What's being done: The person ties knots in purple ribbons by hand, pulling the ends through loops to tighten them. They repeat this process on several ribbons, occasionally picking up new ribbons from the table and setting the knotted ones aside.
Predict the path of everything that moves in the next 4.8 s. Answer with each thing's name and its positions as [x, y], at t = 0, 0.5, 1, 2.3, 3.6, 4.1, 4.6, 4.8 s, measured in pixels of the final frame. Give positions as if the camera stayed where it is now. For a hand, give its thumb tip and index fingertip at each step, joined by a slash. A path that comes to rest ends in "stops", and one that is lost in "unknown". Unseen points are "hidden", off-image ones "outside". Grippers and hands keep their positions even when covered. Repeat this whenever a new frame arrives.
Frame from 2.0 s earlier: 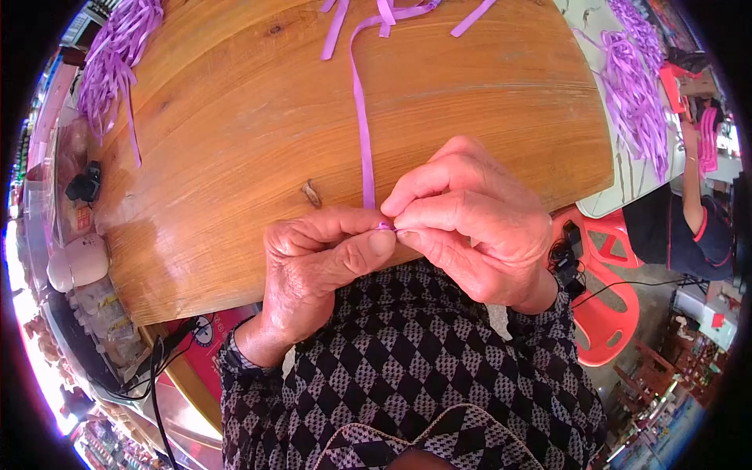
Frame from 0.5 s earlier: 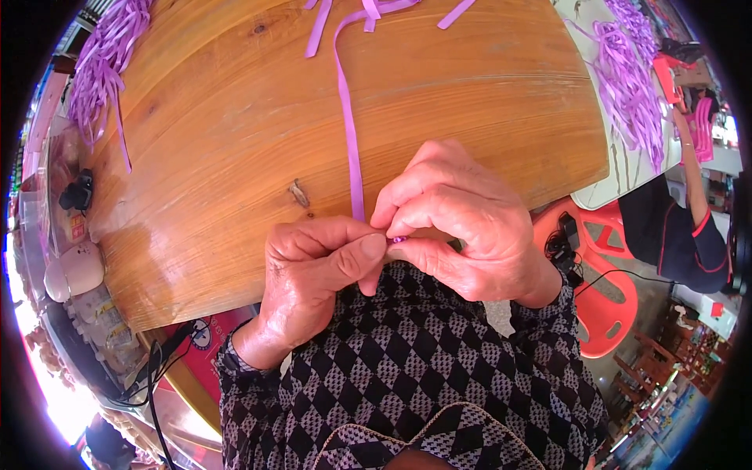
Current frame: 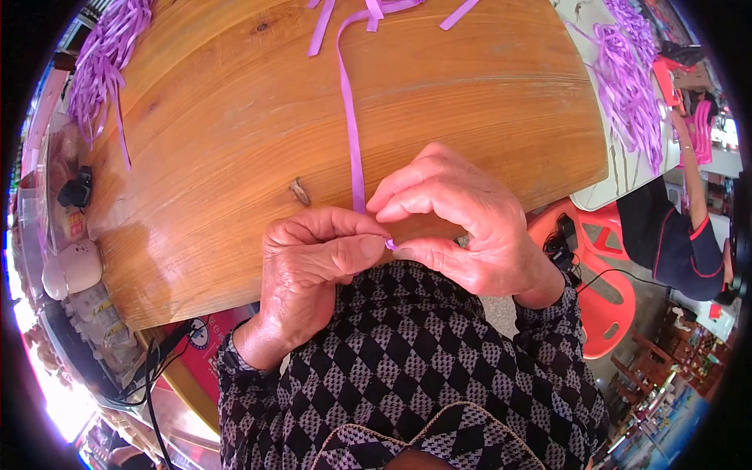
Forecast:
purple ribbon with bead: [390, 244] [383, 249] [390, 262] [364, 237] [367, 234] [370, 222] [379, 260] [321, 265]
left hand: [378, 238]/[376, 232] [373, 253]/[373, 244] [368, 259]/[369, 248] [340, 252]/[336, 247] [354, 243]/[353, 239] [358, 238]/[357, 233] [368, 257]/[373, 256] [319, 254]/[320, 254]
right hand: [396, 251]/[399, 221] [400, 245]/[403, 233] [397, 273]/[404, 257] [398, 225]/[386, 217] [393, 222]/[384, 216] [387, 217]/[389, 211] [400, 220]/[409, 235] [411, 152]/[416, 150]

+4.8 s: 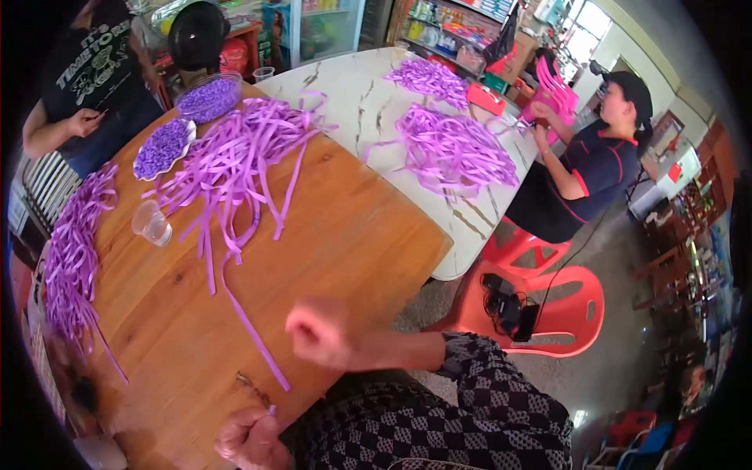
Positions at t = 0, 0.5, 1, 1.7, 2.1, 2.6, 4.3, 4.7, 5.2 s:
purple ribbon with bead: [273, 410] [261, 391] [266, 341] [265, 344] [246, 364] [262, 367] [258, 376] [267, 390] [261, 373]
left hand: [268, 404]/[271, 405] [125, 392]/[133, 385] [113, 394]/[116, 392] [253, 361]/[243, 351] [258, 371]/[263, 368] [253, 365]/[260, 369] [151, 415]/[145, 407] [251, 390]/[247, 373] [258, 379]/[255, 366]
right hand: [295, 333]/[295, 331] [319, 376]/[308, 377] [339, 296]/[344, 296] [317, 286]/[320, 286] [281, 378]/[243, 355] [272, 370]/[254, 360] [370, 231]/[360, 225] [281, 376]/[258, 349] [275, 374]/[256, 358]

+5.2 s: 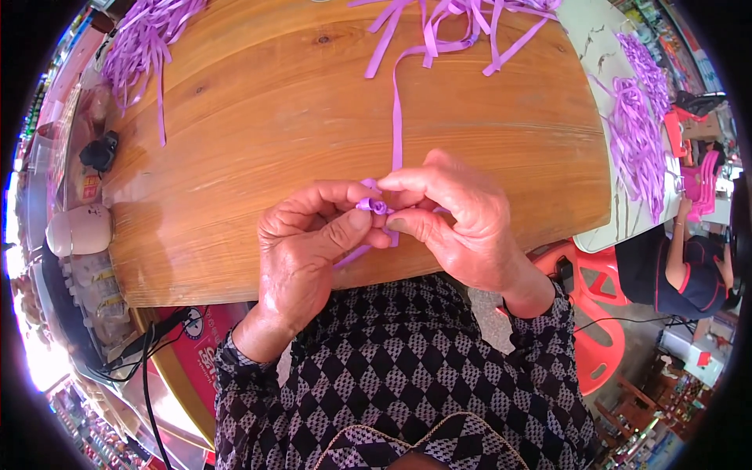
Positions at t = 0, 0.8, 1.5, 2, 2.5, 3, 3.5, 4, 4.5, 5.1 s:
purple ribbon with bead: [374, 207] [382, 215] [386, 229] [388, 232] [390, 229] [386, 233] [387, 237] [386, 244] stops
left hand: [364, 211]/[371, 192] [364, 231]/[366, 215] [375, 234]/[371, 221] [375, 236]/[372, 223] [377, 238]/[378, 217] [381, 245]/[376, 226] [387, 248]/[373, 227] [385, 247]/[374, 235] [379, 244]/[369, 228] [379, 249]/[366, 236]
right hand: [389, 217]/[384, 183] [399, 214]/[400, 206] [406, 230]/[408, 216] [409, 235]/[408, 223] [407, 234]/[412, 219] [404, 238]/[412, 225] [393, 241]/[404, 224] [394, 245]/[407, 235] [390, 247]/[396, 237] [391, 253]/[397, 241]

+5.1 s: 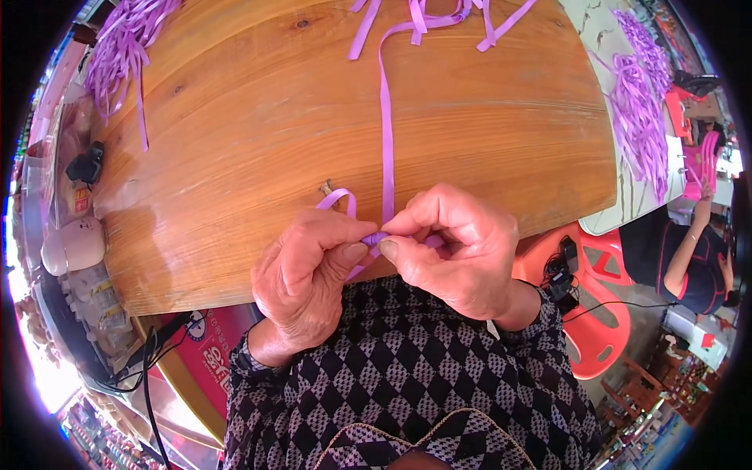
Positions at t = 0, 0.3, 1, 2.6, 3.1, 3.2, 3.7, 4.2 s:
left hand: [372, 245]/[358, 232] [365, 243]/[357, 229] [367, 239]/[367, 227] [366, 230]/[361, 215] [364, 229]/[363, 215] [364, 230]/[363, 216] [369, 236]/[368, 217] [365, 225]/[367, 200]
right hand: [386, 249]/[392, 236] [386, 244]/[389, 233] [386, 245]/[394, 237] [384, 228]/[393, 217] [387, 222]/[398, 213] [384, 223]/[395, 214] [387, 228]/[396, 224] [387, 210]/[392, 205]

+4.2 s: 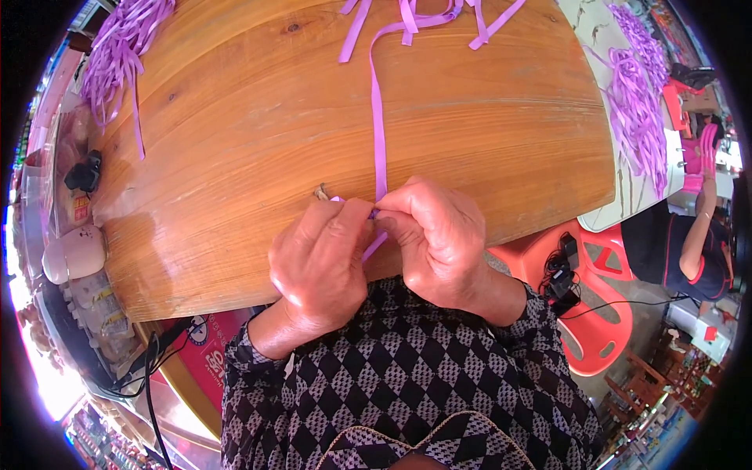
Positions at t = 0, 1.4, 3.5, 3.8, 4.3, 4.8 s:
purple ribbon with bead: [375, 241] [366, 227] hidden hidden hidden hidden
purple ribbon with bead: [376, 96] [376, 96] [376, 96] [365, 97] [369, 149] [403, 146]
left hand: [360, 227]/[361, 203] [375, 241]/[365, 214] [329, 193]/[347, 163] [358, 181]/[379, 167] [371, 226]/[368, 205] [366, 194]/[371, 147]

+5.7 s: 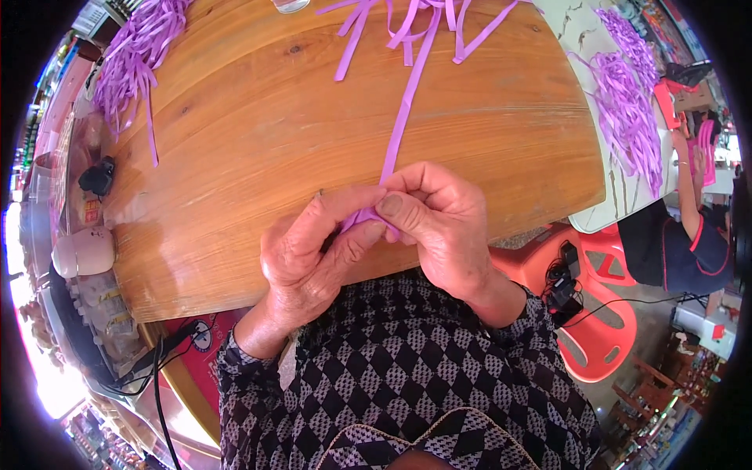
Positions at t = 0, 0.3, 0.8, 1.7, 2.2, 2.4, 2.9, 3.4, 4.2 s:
purple ribbon with bead: [387, 174] [374, 199] [386, 182] [328, 145] [283, 194] stops
left hand: [371, 225]/[372, 199] [358, 214]/[354, 214] [357, 192]/[368, 206] [331, 222]/[330, 185] [373, 230]/[375, 220] [381, 226]/[382, 214] [379, 220]/[385, 223] [377, 250]/[380, 238] [379, 237]/[378, 233]
right hand: [386, 197]/[376, 190] [384, 228]/[380, 190] [384, 223]/[386, 209] [403, 235]/[407, 234] [413, 225]/[411, 216] [404, 222]/[406, 216] [387, 242]/[385, 208] [393, 244]/[401, 230] [395, 248]/[400, 224]

